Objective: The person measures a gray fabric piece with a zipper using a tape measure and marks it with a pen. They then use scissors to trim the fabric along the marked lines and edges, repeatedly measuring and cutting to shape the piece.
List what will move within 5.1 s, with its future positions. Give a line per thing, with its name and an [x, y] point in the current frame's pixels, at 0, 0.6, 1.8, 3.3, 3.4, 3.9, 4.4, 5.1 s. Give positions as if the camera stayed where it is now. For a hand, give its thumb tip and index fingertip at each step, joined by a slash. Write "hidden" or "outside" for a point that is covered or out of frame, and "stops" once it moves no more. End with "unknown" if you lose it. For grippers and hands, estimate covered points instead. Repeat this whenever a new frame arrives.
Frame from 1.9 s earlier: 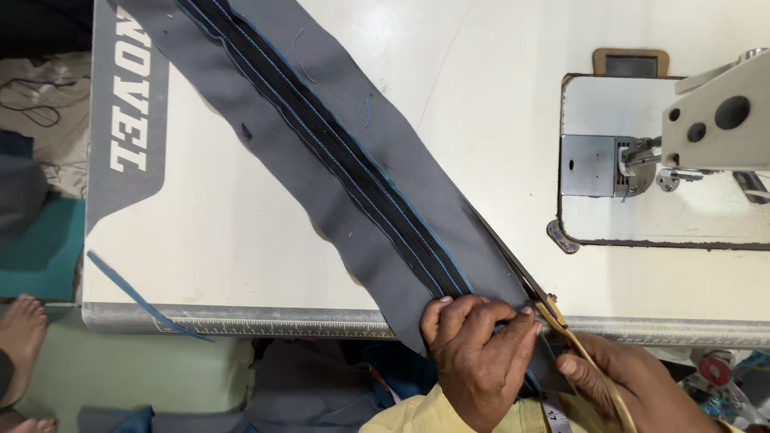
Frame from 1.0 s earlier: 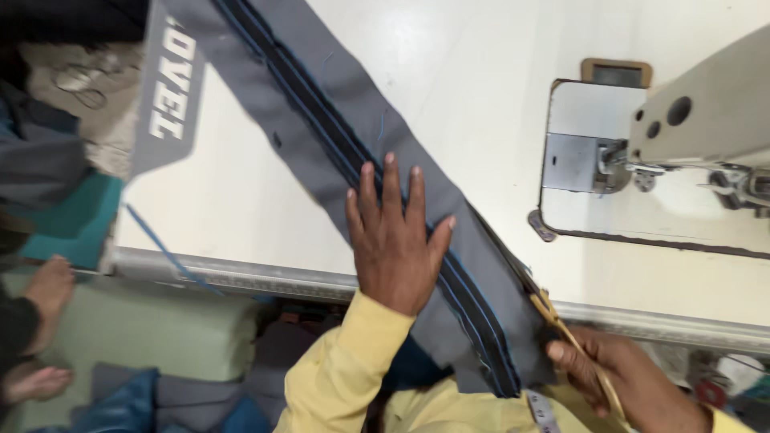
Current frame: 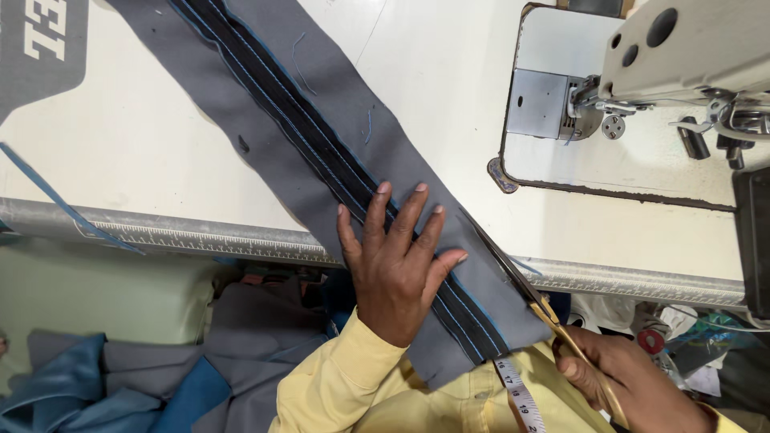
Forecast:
gray fabric strip with black zipper: [327, 162] [326, 154] [323, 146] stops
brass-handled tailor's scissors: [544, 312] [541, 305] [542, 313] [539, 301] [539, 302] [528, 293] [524, 283] [511, 268]
left hand: [463, 261]/[439, 213] [462, 261]/[451, 228] [464, 259]/[451, 226] [465, 263]/[453, 231] [465, 263]/[452, 231] [464, 263]/[453, 228] [462, 261]/[451, 225] [464, 264]/[448, 221]
right hand: [558, 352]/[544, 350] [548, 346]/[544, 348] [550, 362]/[558, 358] [544, 349]/[555, 354] [545, 350]/[557, 356] [541, 338]/[549, 336] [532, 331]/[531, 322] [520, 314]/[530, 317]

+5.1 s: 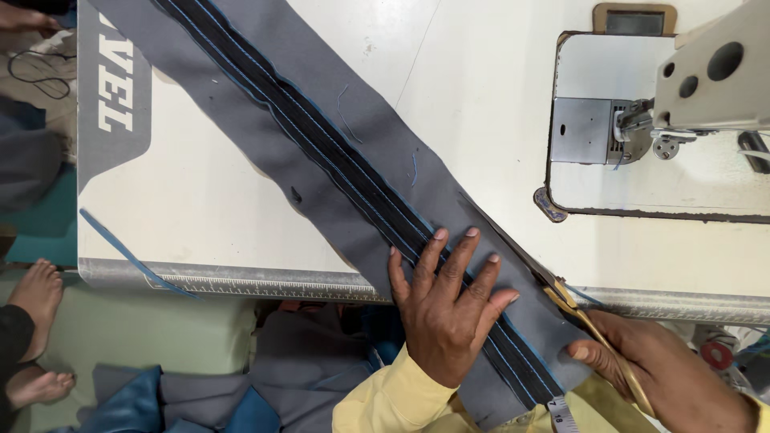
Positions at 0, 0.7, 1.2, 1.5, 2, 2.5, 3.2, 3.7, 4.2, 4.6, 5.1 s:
gray fabric strip with black zipper: [361, 192] [393, 222] [410, 242] [415, 243] [414, 243] [420, 244] [421, 244] [423, 245] [425, 247] [431, 254] [441, 267]
brass-handled tailor's scissors: [558, 295] [574, 316] [604, 347] [607, 352] [595, 344] [595, 342] [586, 330] [581, 323] [582, 325] [568, 307] [576, 320]
left hand: [515, 303]/[496, 261] [506, 301]/[479, 260] [506, 296]/[489, 259] [511, 302]/[498, 266] [513, 305]/[494, 263] [518, 306]/[495, 262] [520, 307]/[498, 262] [519, 308]/[499, 263] [520, 310]/[498, 268] [522, 311]/[501, 269] [506, 300]/[490, 258]
right hand: [572, 346]/[582, 346] [582, 361]/[590, 364] [606, 388]/[609, 393] [626, 415]/[607, 387] [609, 389]/[608, 388] [601, 389]/[614, 391] [600, 383]/[609, 377] [586, 373]/[590, 348] [592, 372]/[600, 370] [576, 355]/[575, 346] [584, 370]/[589, 372]

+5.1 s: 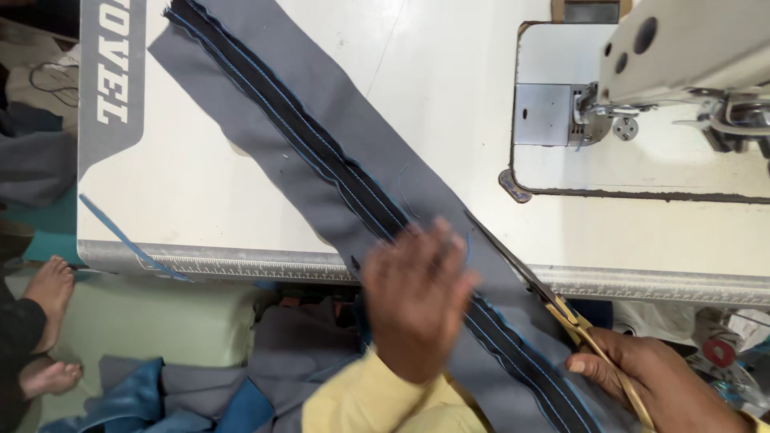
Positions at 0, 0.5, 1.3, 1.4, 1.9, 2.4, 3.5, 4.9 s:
brass-handled tailor's scissors: [562, 313] [563, 314] [559, 319] [556, 316] [561, 317] [562, 315] [544, 287] [550, 300]
left hand: [475, 280]/[456, 236] [463, 256]/[441, 215] unknown
right hand: [568, 361]/[576, 366] [571, 365]/[590, 371] [568, 367]/[582, 361] [564, 363]/[575, 354] [564, 354]/[570, 344] [569, 369]/[581, 371] [549, 337]/[569, 345] [554, 346]/[569, 359]

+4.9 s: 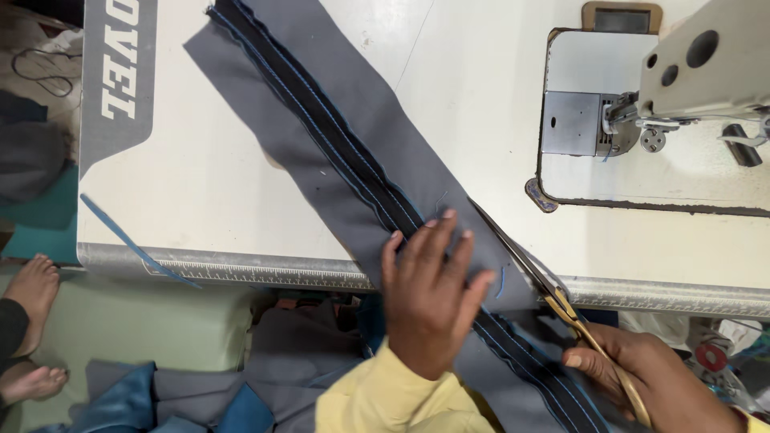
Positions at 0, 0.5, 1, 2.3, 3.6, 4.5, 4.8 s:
gray fabric strip with black zipper: [433, 259] [441, 272] [440, 275] [420, 253] [410, 236] [390, 224] [387, 219]
brass-handled tailor's scissors: [561, 307] [594, 348] [586, 344] [581, 330] [573, 320] stops
left hand: [488, 274]/[462, 232] [492, 294]/[470, 248] [499, 304]/[475, 256] [462, 250]/[435, 206] [467, 259]/[436, 208] [458, 258]/[434, 212] [460, 259]/[433, 213]
right hand: [566, 353]/[580, 365] [604, 400]/[606, 402] [593, 397]/[602, 392] [587, 383]/[599, 383] [577, 370]/[582, 370] [584, 369]/[595, 368] [578, 362]/[578, 357]

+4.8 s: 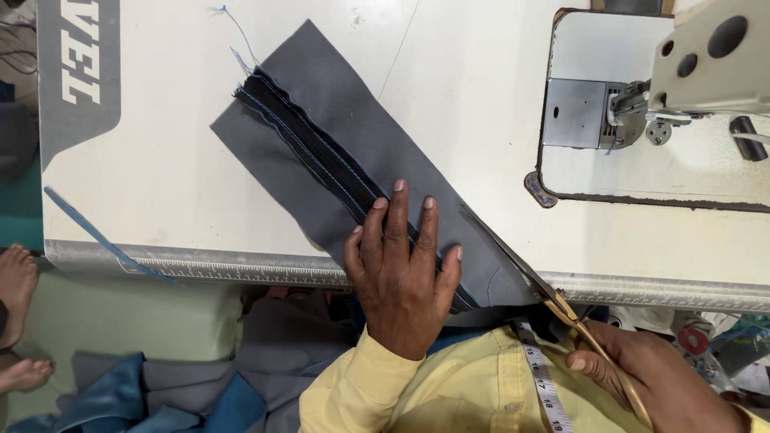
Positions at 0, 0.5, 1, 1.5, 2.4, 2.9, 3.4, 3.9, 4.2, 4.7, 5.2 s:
gray fabric strip with black zipper: [379, 210] [379, 211] [376, 208] [377, 208] [373, 202] [390, 242] [391, 250] stops
brass-handled tailor's scissors: [561, 308] [557, 301] [544, 287] [547, 286] [531, 265] [559, 313] [541, 295] [545, 295] [547, 294] [534, 278] [528, 272]
left hand: [456, 253]/[428, 205] [459, 254]/[429, 205] [458, 253]/[428, 203] [460, 253]/[428, 202] [453, 242]/[418, 190] [460, 257]/[423, 195] [466, 266]/[425, 204] [468, 265]/[423, 203] [468, 262]/[412, 197] [440, 227]/[397, 178] [426, 221]/[394, 177]
right hand: [570, 352]/[569, 345] [569, 349]/[571, 344] [552, 333]/[560, 330] [553, 336]/[559, 334] [530, 311]/[553, 327] [561, 351]/[559, 349] [550, 343]/[559, 342] [550, 341]/[563, 340] [555, 348]/[560, 337] [544, 328]/[556, 328] [536, 319]/[546, 316]

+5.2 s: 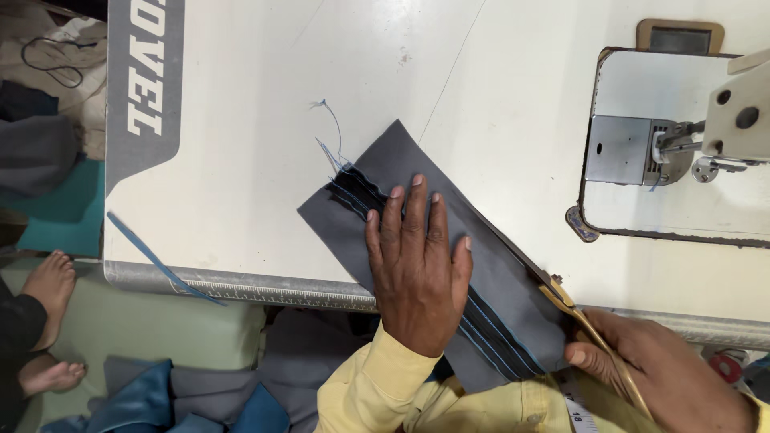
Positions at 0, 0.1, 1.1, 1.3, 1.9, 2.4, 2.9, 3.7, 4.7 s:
brass-handled tailor's scissors: [556, 293] [556, 293] [567, 302] [568, 299] [563, 290] [565, 291] [552, 268] [541, 248] [519, 222]
left hand: [465, 244]/[437, 200] [463, 244]/[437, 199] [458, 239]/[440, 197] [459, 239]/[440, 197] [461, 238]/[437, 195] [465, 239]/[438, 194] [464, 238]/[431, 189] [468, 236]/[429, 186] [442, 205]/[398, 156]
right hand: [566, 343]/[572, 338] [566, 341]/[573, 340] [576, 351]/[589, 357] [574, 353]/[593, 358] [570, 338]/[608, 355] [576, 341]/[607, 359] [561, 316]/[583, 326] [552, 298]/[571, 302] [526, 261]/[554, 282]

